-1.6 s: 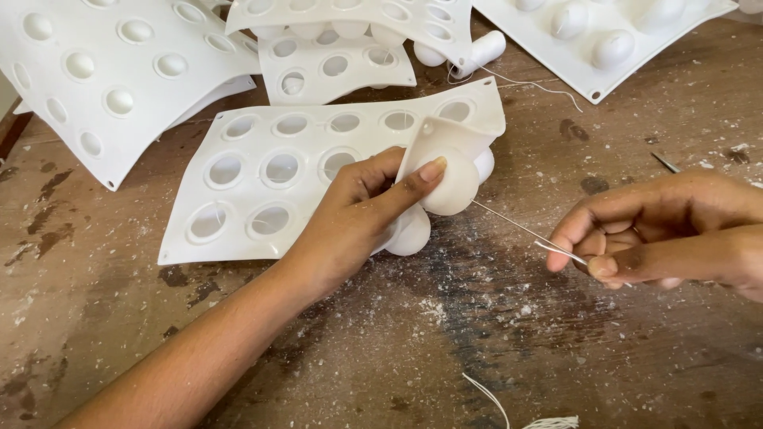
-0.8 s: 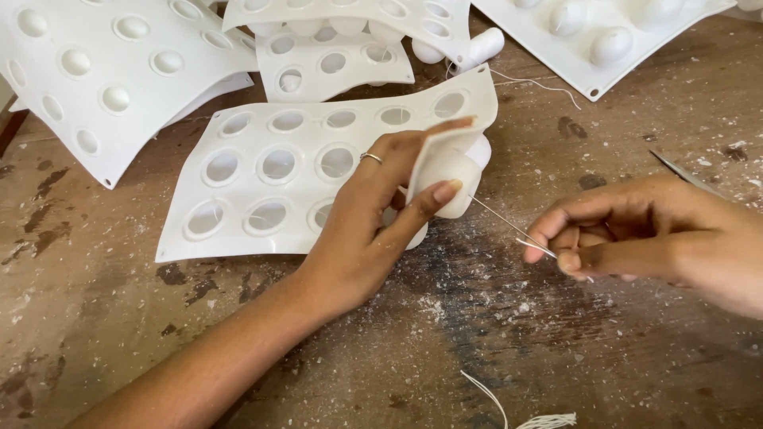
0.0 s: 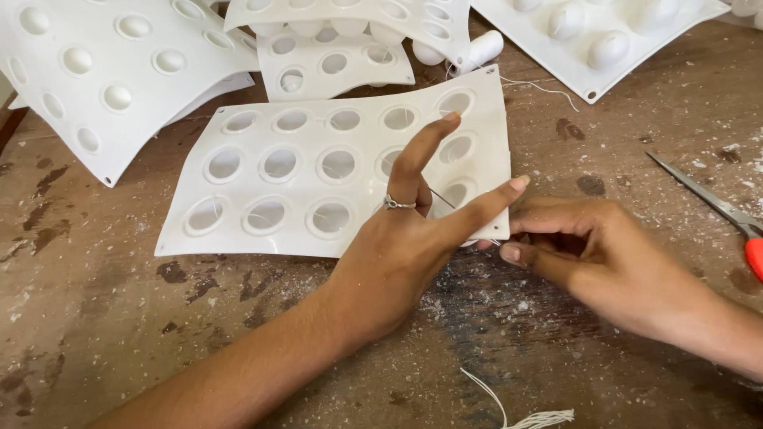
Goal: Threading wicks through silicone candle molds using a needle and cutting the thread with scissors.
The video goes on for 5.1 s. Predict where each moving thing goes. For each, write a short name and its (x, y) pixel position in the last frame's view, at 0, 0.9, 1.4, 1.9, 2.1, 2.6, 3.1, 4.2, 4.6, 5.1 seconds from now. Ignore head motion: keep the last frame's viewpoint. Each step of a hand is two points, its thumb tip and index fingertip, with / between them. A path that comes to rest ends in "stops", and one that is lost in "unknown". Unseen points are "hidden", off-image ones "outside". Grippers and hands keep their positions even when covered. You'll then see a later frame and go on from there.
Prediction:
white silicone candle mold: (336, 167) (337, 166) (345, 170) stops
long metal needle: (446, 201) (449, 192) (467, 203) (459, 203) (456, 203) (464, 180) (522, 85) (517, 219) (514, 210) (510, 199)
short white wick: (496, 243) (498, 250) (499, 254) (499, 254) (499, 254) (480, 248) (488, 164) (488, 227) (473, 231) (467, 206)
left hand: (449, 224)/(519, 184) (472, 256)/(455, 178) (453, 253)/(455, 184) (452, 240)/(446, 193) (442, 239)/(435, 210) (466, 253)/(448, 198) (466, 250)/(459, 200) (432, 306)/(422, 290) (441, 259)/(442, 253) (450, 228)/(434, 215)
right hand: (520, 263)/(512, 256) (514, 246)/(492, 230) (501, 208)/(491, 176) (466, 214)/(467, 200) (467, 216)/(469, 208) (476, 173)/(477, 178) (529, 62)/(515, 74) (509, 240)/(493, 224) (518, 220)/(522, 219) (487, 208)/(472, 194)

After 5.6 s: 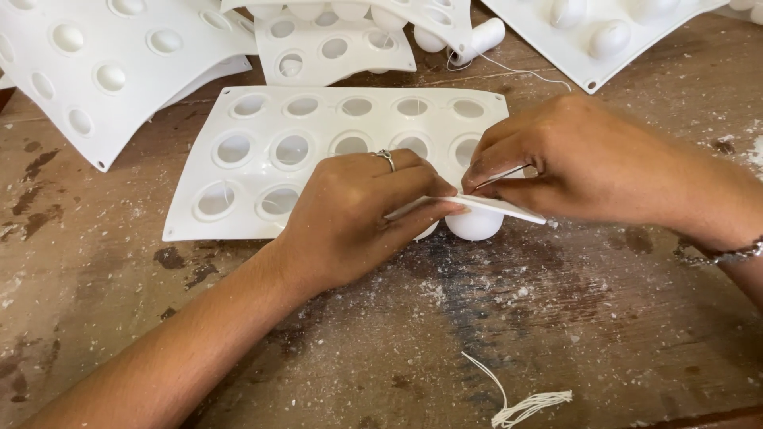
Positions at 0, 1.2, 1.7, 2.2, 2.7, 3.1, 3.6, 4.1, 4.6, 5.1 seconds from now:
white silicone candle mold: (348, 153) (279, 232) outside (20, 359) (141, 326) stops
white silicone candle mold: (376, 5) (376, 5) (376, 5) (376, 5) (376, 5) outside (393, 11) (408, 108) (440, 201) (447, 209)
long metal needle: (507, 174) (517, 126) (270, 247) (408, 188) (524, 137) (525, 138) (538, 119) (574, 143) (613, 171) hidden
left hand: (452, 208)/(432, 200) (179, 145)/(146, 131) outside outside (360, 113)/(338, 55) (383, 37)/outside (362, 43)/(382, 26) (385, 174)/(405, 140) (463, 297)/(466, 262) (529, 174)/(497, 144)
right hand: (489, 186)/(473, 181) (479, 163)/(490, 147) (232, 290)/(256, 253) (357, 248)/(362, 211) (525, 155)/(533, 145) (530, 154)/(540, 153) (543, 141)/(554, 119) (539, 128)/(541, 140) (607, 221)/(640, 216) (540, 145)/(552, 144)

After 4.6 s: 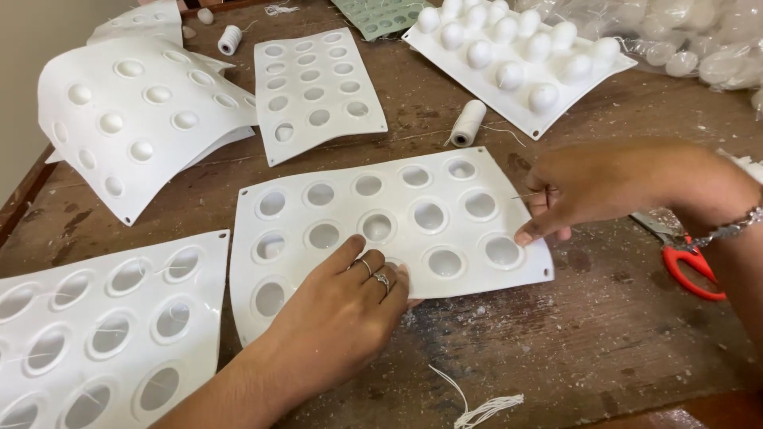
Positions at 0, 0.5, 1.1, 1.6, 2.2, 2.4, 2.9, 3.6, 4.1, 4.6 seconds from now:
white silicone candle mold: (379, 226) (396, 234) (395, 222) (401, 219) (404, 218) (402, 219) (408, 210) (408, 213) (408, 210) (410, 231)
long metal needle: (526, 195) hidden hidden hidden (519, 113) (523, 113) (518, 120) (513, 128) (508, 123) (417, 247)
left hand: (391, 305)/(393, 275) (446, 201)/(423, 178) (464, 140)/(449, 141) (386, 183)/(376, 167) (394, 225)/(386, 149) (395, 234)/(378, 156) (394, 223)/(354, 142) (298, 233)/(280, 194) (299, 227)/(252, 139) (397, 278)/(381, 209)
right hand: (522, 238)/(554, 232) (471, 176)/(488, 174) (473, 167)/(479, 146) (493, 137)/(503, 121) (492, 141)/(500, 117) (488, 126)/(497, 100) (493, 107)/(504, 90) (480, 154)/(504, 115) (478, 144)/(505, 111) (403, 232)/(369, 258)

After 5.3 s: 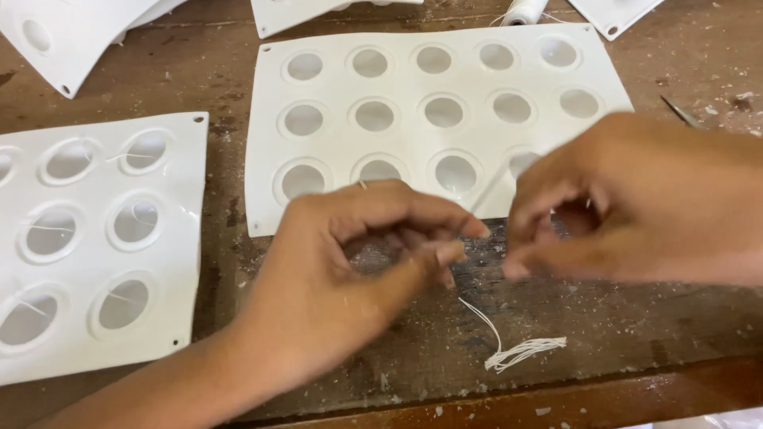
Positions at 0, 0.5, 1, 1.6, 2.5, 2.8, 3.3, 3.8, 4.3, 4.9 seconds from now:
long metal needle: (488, 191) (488, 376) (456, 204) (469, 226) (485, 260) (486, 262) (489, 269) (478, 285) (480, 269) (462, 263)
bundle of cut white wicks: (525, 350) (525, 350) (519, 326) (522, 322) (509, 308) (509, 303) (513, 290) (511, 294) (514, 316) (501, 311)
short white wick: hidden hidden hidden hidden hidden hidden (495, 268) (480, 290) (459, 302) (494, 193)
left hand: (444, 267)/(469, 242) (439, 378)/(452, 347) (417, 254)/(444, 243) (454, 293)/(450, 274) (450, 316)/(448, 298) (455, 316)/(449, 298) (454, 314)/(450, 295) (479, 342)/(456, 301) (454, 329)/(459, 300) (466, 305)/(458, 299)
right hand: (517, 237)/(527, 241) (501, 314)/(513, 313) (511, 305)/(511, 292) (502, 300)/(514, 263) (506, 285)/(514, 229) (503, 288)/(485, 237) (521, 234)/(510, 192) (530, 246)/(520, 214) (474, 299)/(475, 247) (514, 194)/(481, 197)

